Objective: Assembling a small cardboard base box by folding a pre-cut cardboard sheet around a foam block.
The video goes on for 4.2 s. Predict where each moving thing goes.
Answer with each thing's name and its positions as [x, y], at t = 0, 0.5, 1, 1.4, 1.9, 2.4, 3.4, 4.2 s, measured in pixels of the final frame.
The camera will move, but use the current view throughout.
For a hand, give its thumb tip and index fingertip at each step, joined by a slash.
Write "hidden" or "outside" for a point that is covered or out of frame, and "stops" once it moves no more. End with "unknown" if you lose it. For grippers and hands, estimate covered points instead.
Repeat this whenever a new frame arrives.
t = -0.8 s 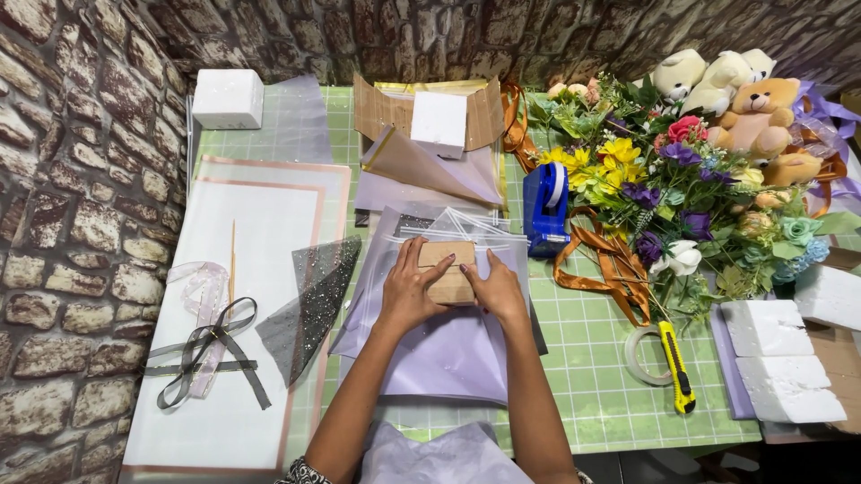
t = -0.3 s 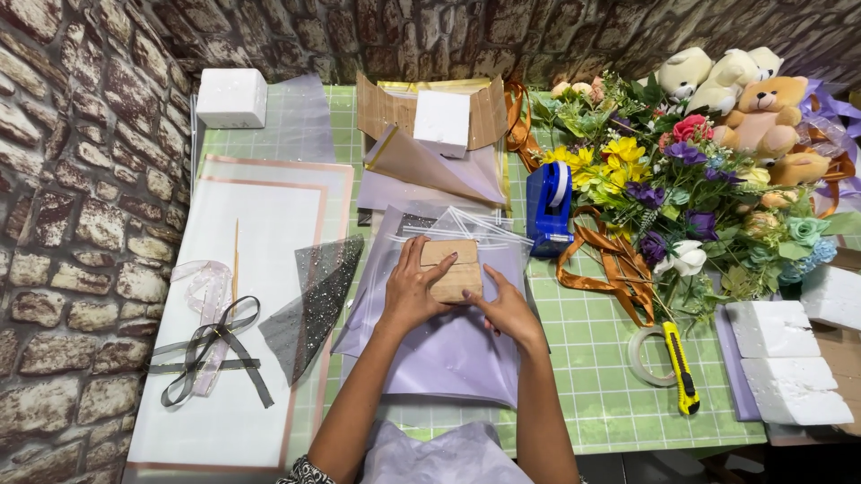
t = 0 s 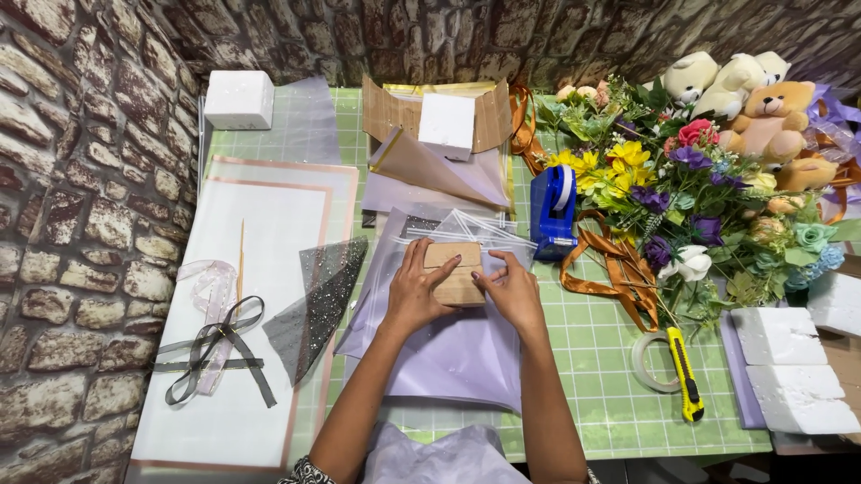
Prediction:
strip of clear tape: hidden hidden hidden hidden hidden [564, 254] [552, 252] [458, 252]
left hand: [457, 312]/[459, 261] [447, 313]/[433, 244] [448, 305]/[436, 238] [454, 303]/[436, 236] [452, 303]/[435, 236] [453, 302]/[436, 235] [453, 302]/[435, 236] [452, 303]/[445, 235]
right hand: [474, 276]/[489, 256] [467, 269]/[480, 265] [478, 262]/[488, 258] [571, 232]/[574, 232] [574, 227]/[567, 227] [565, 261]/[559, 263] [551, 261]/[541, 259] [464, 257]/[492, 227]

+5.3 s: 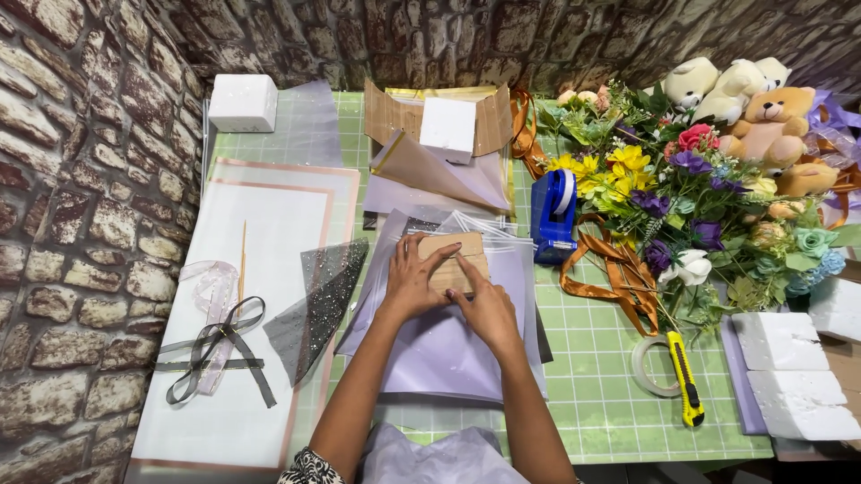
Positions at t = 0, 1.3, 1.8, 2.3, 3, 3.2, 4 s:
strip of clear tape: hidden hidden [564, 258] [490, 257] [429, 261] stops
left hand: [452, 300]/[455, 247] [456, 303]/[434, 237] [454, 302]/[433, 236] [449, 301]/[426, 242] [441, 294]/[422, 254] [438, 292]/[423, 254] [442, 298]/[437, 256]
right hand: [452, 291]/[463, 254] [568, 252]/[563, 251] [567, 266]/[561, 264] [496, 261]/[488, 255] [432, 267]/[463, 225] [434, 266]/[463, 225] [432, 263]/[447, 229]

